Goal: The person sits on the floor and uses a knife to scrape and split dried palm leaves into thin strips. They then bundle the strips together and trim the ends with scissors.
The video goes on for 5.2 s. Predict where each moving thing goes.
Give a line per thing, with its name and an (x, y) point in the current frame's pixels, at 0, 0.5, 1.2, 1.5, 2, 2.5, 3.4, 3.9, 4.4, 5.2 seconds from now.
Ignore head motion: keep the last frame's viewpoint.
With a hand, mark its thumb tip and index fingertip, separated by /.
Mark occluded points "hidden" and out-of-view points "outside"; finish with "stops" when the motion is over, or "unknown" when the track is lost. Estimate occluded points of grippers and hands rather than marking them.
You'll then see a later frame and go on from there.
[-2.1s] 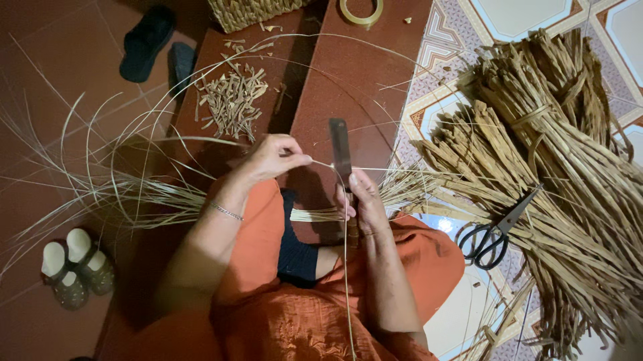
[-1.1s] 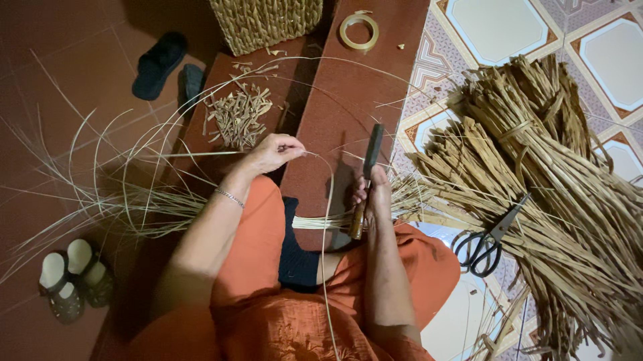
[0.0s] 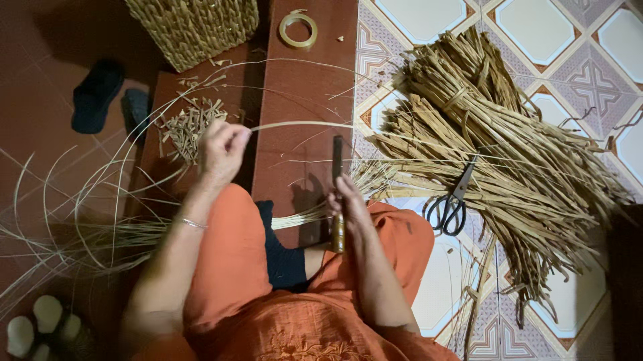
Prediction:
knife with wooden handle: (338, 194) (445, 266) (442, 266) (440, 256) (437, 274) stops
long thin pale strip: (281, 124) (207, 125) (92, 127) (71, 172) (135, 221) (208, 186) (280, 213) (290, 210) hidden hidden
right hand: (340, 178)/(334, 171) (453, 235)/(467, 225) (432, 258)/(456, 254) (439, 240)/(452, 235) (297, 260)/(297, 201) (336, 198)/(324, 180) (311, 193)/(313, 197) (311, 205)/(316, 210) (311, 183)/(329, 152) (312, 177)/(338, 141)

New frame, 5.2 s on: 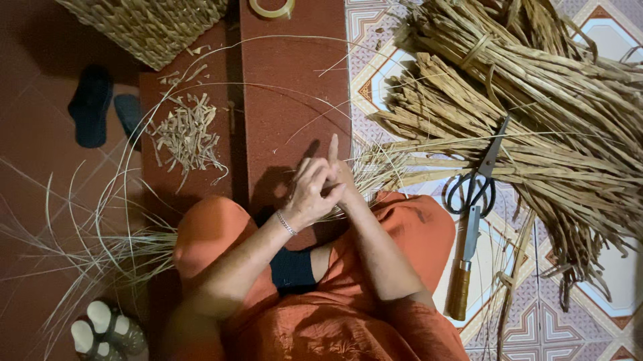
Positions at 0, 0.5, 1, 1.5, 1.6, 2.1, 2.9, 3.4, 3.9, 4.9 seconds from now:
long thin pale strip: hidden hidden hidden hidden hidden hidden (301, 140) (264, 156) (297, 151) (257, 164)
left hand: (341, 185)/(330, 177) (345, 188)/(336, 182) (354, 204)/(349, 193) (333, 167)/(332, 147) (334, 168)/(333, 145) (355, 174)/(348, 159) (339, 140)/(342, 134) (298, 150)/(300, 141) (317, 139)/(318, 139) (143, 185)/(144, 182)
right hand: (313, 166)/(336, 122) (318, 161)/(344, 119) (310, 160)/(345, 120) (298, 175)/(297, 152) (295, 176)/(298, 150) (299, 174)/(302, 156) (296, 202)/(313, 197) (343, 132)/(329, 127) (345, 132)/(336, 129) (350, 141)/(334, 133)

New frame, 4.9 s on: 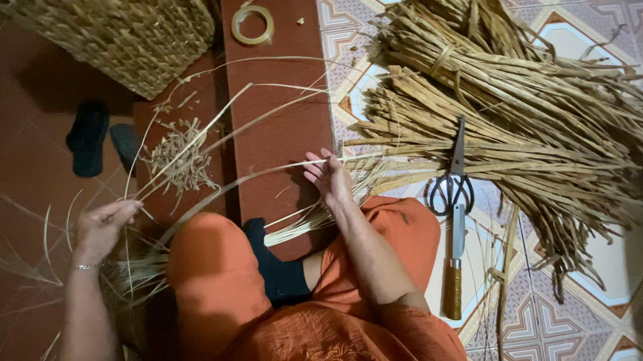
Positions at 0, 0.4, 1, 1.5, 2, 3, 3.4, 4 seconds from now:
long thin pale strip: (246, 178) (237, 189) (237, 197) (237, 191) (241, 197) (293, 172) (292, 165) (306, 174)
left hand: (137, 206)/(138, 203) (151, 251)/(155, 240) (118, 257)/(131, 248) (111, 246)/(114, 239) (163, 218)/(165, 187) (326, 141)/(325, 142) (311, 142)/(312, 144) (333, 133)/(342, 128)
right hand: (334, 152)/(319, 145) (331, 143)/(318, 137) (343, 142)/(332, 145) (359, 141)/(346, 135) (332, 146)/(331, 138) (304, 150)/(299, 150) (318, 138)/(307, 138) (350, 147)/(338, 144)

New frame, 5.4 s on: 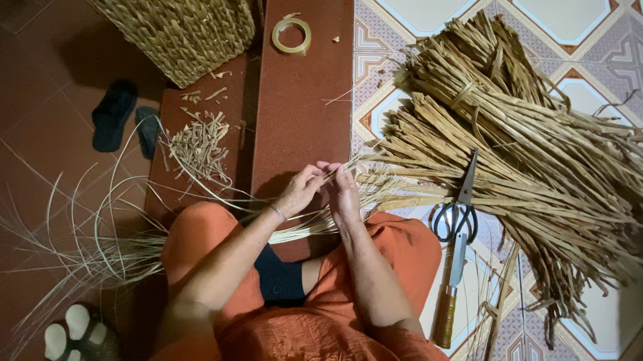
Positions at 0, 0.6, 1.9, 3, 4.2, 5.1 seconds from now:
bundle of thin pale strips: (286, 235) (286, 235) (301, 231) (268, 216) (156, 255) (137, 306)
left hand: (325, 175)/(325, 175) (320, 171)/(323, 175) (340, 200)/(328, 174) (324, 185)/(324, 177) (245, 198)/(238, 200) (233, 254)/(230, 247)
right hand: (343, 165)/(330, 165) (336, 163)/(332, 156) (449, 167)/(438, 166) (431, 164)/(422, 161) (326, 175)/(323, 159) (324, 217)/(318, 206)

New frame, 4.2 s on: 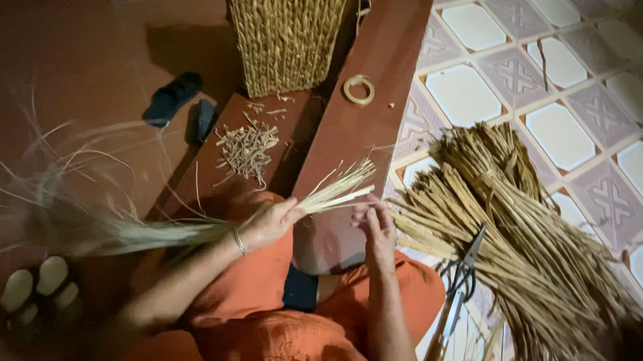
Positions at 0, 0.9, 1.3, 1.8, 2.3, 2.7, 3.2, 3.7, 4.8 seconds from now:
bundle of thin pale strips: (226, 230) (215, 263) (217, 263) (220, 261) (229, 264) (228, 268) (214, 259) (214, 262) (241, 236)
left hand: (304, 208)/(295, 208) (293, 249)/(286, 244) (294, 254)/(286, 251) (296, 252)/(290, 247) (300, 260)/(295, 246) (296, 260)/(293, 249) (279, 234)/(281, 239) (288, 236)/(282, 237) (273, 236)/(276, 215)
right hand: (370, 212)/(369, 199) (385, 239)/(382, 229) (368, 240)/(370, 242) (366, 240)/(380, 234) (335, 228)/(347, 237) (378, 216)/(376, 218) (371, 237)/(368, 229) (304, 245)/(302, 241) (395, 198)/(388, 225)

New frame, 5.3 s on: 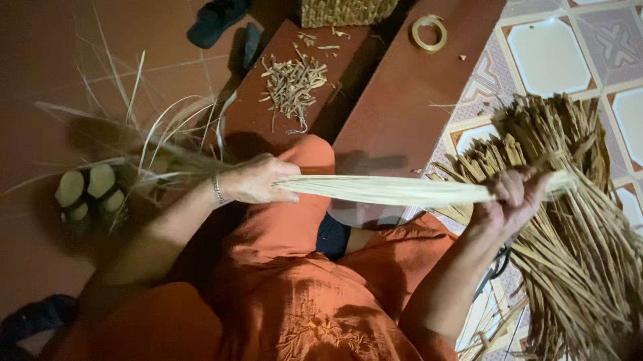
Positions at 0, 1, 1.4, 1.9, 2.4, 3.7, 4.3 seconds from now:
bundle of thin pale strips: (311, 186) (332, 180) (318, 180) (314, 182) (316, 180) (303, 176) (296, 170)
left hand: (292, 198)/(287, 187) (330, 189)/(331, 186) (334, 181)/(330, 182) (333, 188)/(334, 176) (334, 179)/(333, 169) (329, 171)/(322, 169) (324, 166)/(311, 164)
right hand: (550, 175)/(535, 179) (410, 157)/(400, 158) (397, 168)/(385, 156) (360, 175)/(369, 175) (356, 174)/(366, 170) (383, 171)/(379, 177) (461, 185)/(460, 186)

